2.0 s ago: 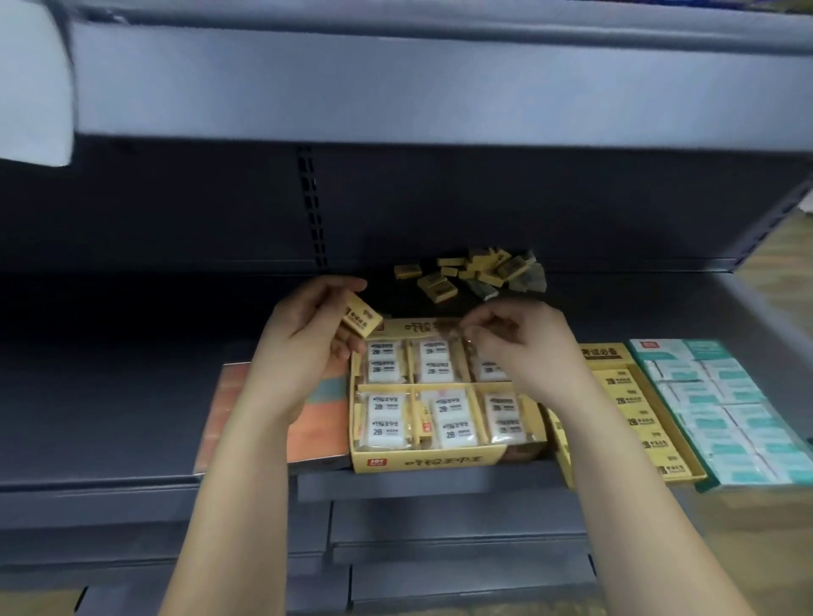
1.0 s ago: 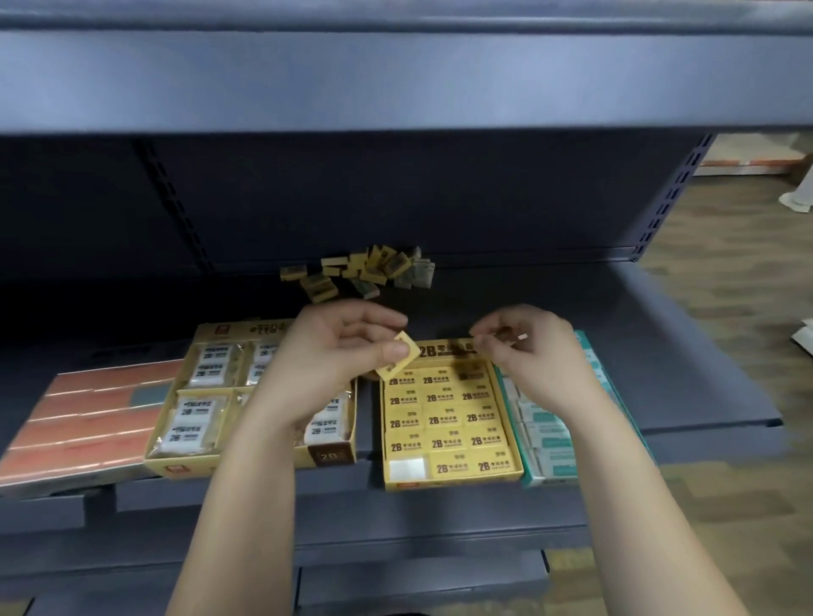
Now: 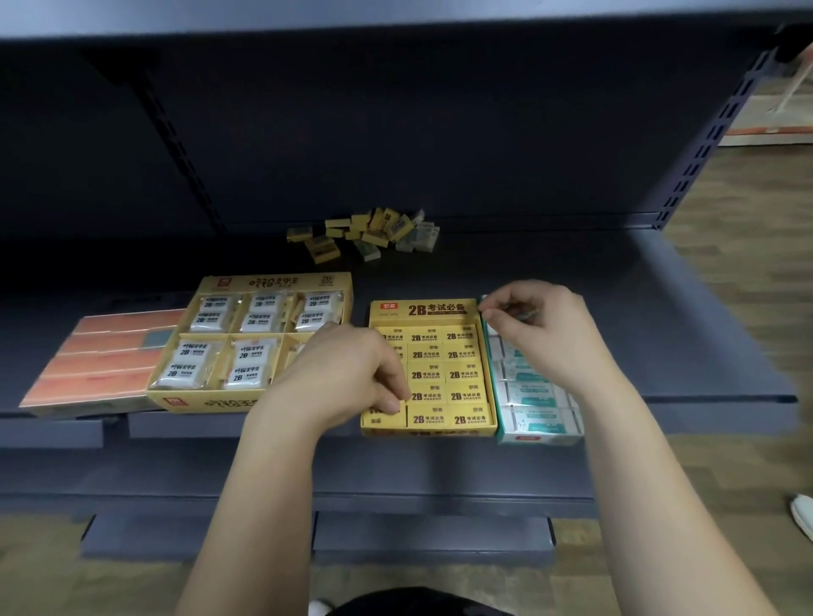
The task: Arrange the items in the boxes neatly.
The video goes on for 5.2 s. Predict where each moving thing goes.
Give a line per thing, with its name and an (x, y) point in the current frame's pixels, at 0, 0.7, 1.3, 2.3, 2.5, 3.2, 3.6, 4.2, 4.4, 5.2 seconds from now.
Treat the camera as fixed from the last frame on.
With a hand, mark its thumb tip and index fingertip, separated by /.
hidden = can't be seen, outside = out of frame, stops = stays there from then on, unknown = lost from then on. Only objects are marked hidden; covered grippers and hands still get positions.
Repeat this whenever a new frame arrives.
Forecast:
left hand: (404, 406)/(413, 392) (410, 408)/(409, 401) (406, 440)/(417, 396) (407, 393)/(388, 392) (401, 393)/(388, 392) (412, 400)/(395, 396) (409, 439)/(393, 399) (413, 432)/(399, 398) (405, 406)/(404, 393) (396, 394)/(389, 405)

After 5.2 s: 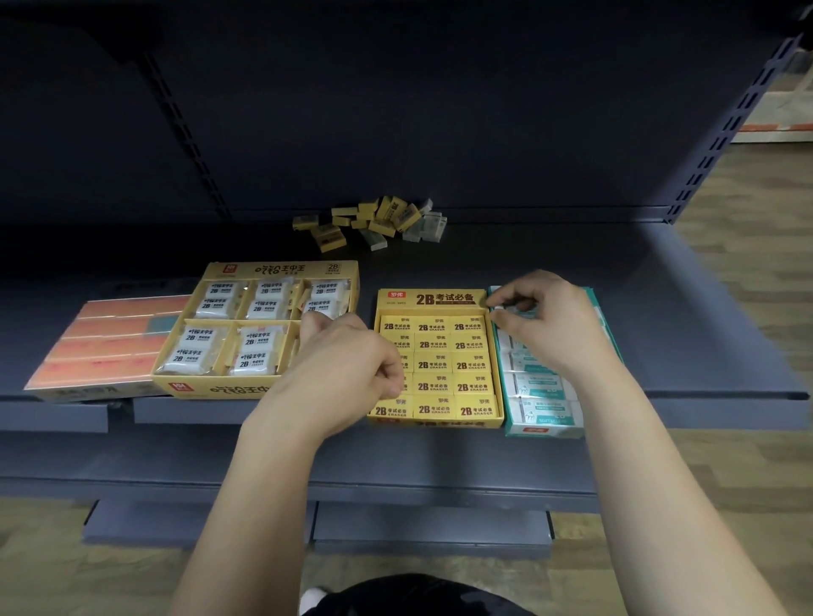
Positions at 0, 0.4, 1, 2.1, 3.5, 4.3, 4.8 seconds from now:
yellow 2B eraser: hidden hidden hidden hidden hidden (401, 220) (425, 269)
yellow 2B eraser: (329, 238) (329, 238) (329, 238) (329, 238) (329, 238) (336, 243) (353, 235)
left hand: (403, 383)/(396, 392) (407, 392)/(404, 385) (400, 380)/(401, 383) (434, 432)/(408, 385) (306, 225)/(305, 225) (338, 263)/(329, 250) (350, 251)/(351, 233)
right hand: (494, 312)/(487, 302) (494, 311)/(485, 304) (493, 311)/(487, 303) (492, 311)/(486, 303) (409, 214)/(417, 212) (409, 219)/(403, 212) (437, 289)/(432, 269)

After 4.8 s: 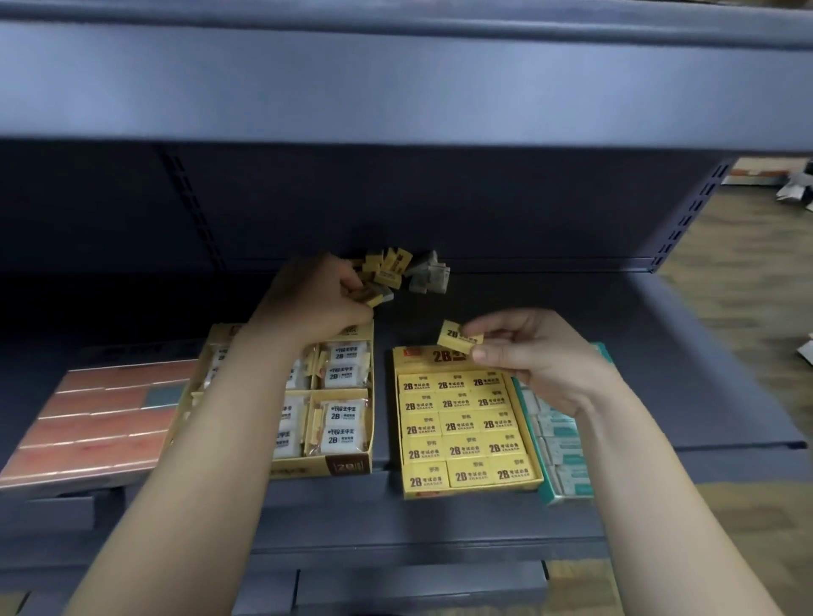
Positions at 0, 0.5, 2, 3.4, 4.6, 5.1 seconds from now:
yellow 2B eraser: (459, 337) (438, 379) hidden hidden (418, 374) (418, 374)
yellow 2B eraser: (373, 296) (375, 340) (453, 369) (453, 374) hidden (453, 373)
left hand: (371, 313)/(370, 293) (383, 353)/(384, 325) (461, 383)/(462, 353) (470, 381)/(457, 353) (275, 281)/(279, 271) (298, 277)/(309, 266)
right hand: (475, 360)/(462, 335) (442, 395)/(448, 366) (502, 350)/(495, 345) (522, 343)/(515, 331) (379, 255)/(371, 259) (403, 274)/(402, 265)

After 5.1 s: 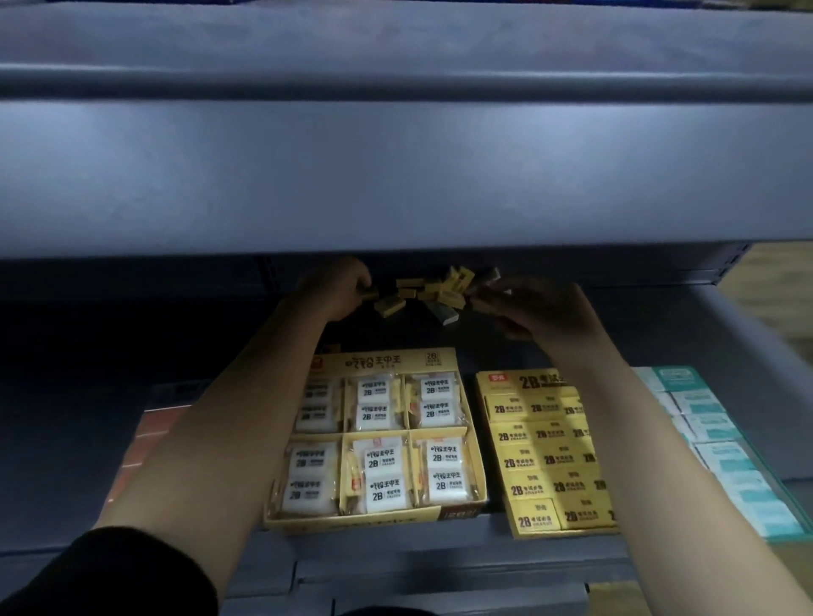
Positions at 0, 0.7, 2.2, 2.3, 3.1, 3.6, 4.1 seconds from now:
yellow 2B eraser: (486, 300) (518, 347) (582, 403) stops
yellow 2B eraser: (367, 291) (363, 285) (514, 395) (519, 388) (520, 431) stops
left hand: (360, 299)/(369, 287) (362, 302)/(361, 282) (536, 408)/(515, 375) (528, 396)/(516, 361) (534, 408)/(535, 391) (522, 411)/(528, 412) (544, 429)/(527, 410)
right hand: (490, 301)/(487, 291) (524, 363)/(517, 335) (579, 389)/(581, 374) (587, 377)/(585, 370) (608, 370)/(600, 367) stops

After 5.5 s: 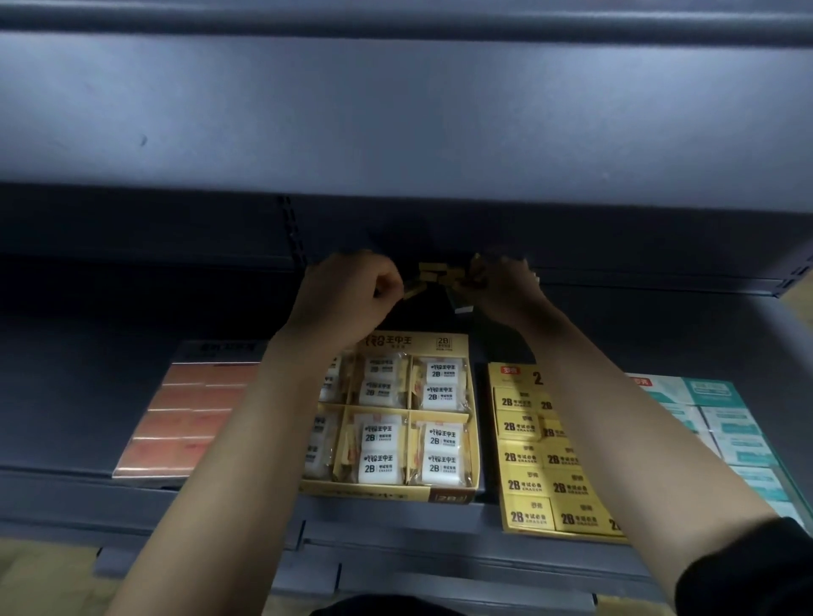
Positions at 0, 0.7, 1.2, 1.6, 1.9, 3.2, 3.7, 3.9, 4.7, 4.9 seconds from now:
yellow 2B eraser: hidden (526, 316) (553, 328) (590, 386) (587, 420) (561, 427) stops
yellow 2B eraser: (412, 290) (415, 290) (446, 295) (491, 347) (489, 353) (567, 363) (612, 423) (607, 434) stops
left hand: (400, 287)/(403, 289) (417, 300)/(415, 276) (446, 313)/(445, 285) (505, 361)/(499, 312) (505, 364)/(494, 316) (565, 363)/(587, 329) (611, 425)/(632, 406) (614, 428)/(631, 415) (631, 422)/(612, 405) (557, 362)/(548, 349)
right hand: (459, 288)/(470, 282) (528, 311)/(519, 306) (554, 346)/(534, 320) (588, 387)/(604, 379) (582, 422)/(591, 410) (632, 388)/(630, 393) (662, 400)/(658, 387) (660, 398)/(655, 386) (641, 386)/(635, 370) (596, 341)/(582, 333)

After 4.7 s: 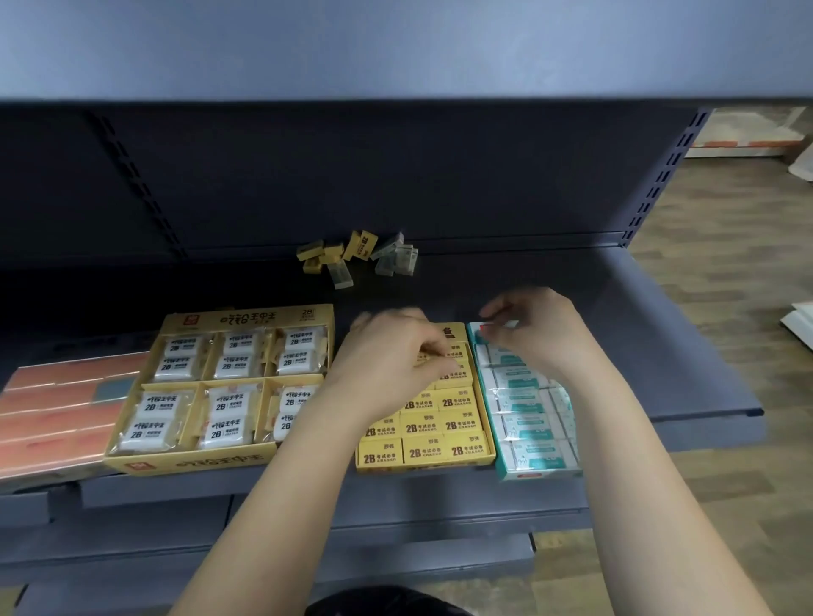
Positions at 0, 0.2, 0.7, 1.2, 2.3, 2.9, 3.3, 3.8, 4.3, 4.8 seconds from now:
yellow 2B eraser: hidden hidden hidden hidden (378, 265) (392, 292) (405, 324) (402, 361) (373, 401) (375, 400)
yellow 2B eraser: (310, 251) (310, 251) (310, 251) hidden (311, 256) (291, 244) (320, 272) (331, 302) (321, 308) (336, 325)
left hand: (462, 359)/(454, 349) (396, 315)/(394, 306) (297, 287)/(299, 277) (279, 271)/(281, 260) (316, 260)/(308, 255) (296, 251)/(301, 243) (319, 270)/(330, 240) (331, 306)/(344, 273) (323, 309)/(341, 270) (353, 342)/(359, 299)
right hand: (484, 330)/(480, 317) (443, 295)/(434, 290) (342, 256)/(333, 242) (327, 251)/(323, 247) (384, 253)/(377, 248) (394, 318)/(391, 284) (413, 341)/(406, 316) (401, 378)/(395, 340) (372, 396)/(372, 393) (381, 382)/(381, 376)

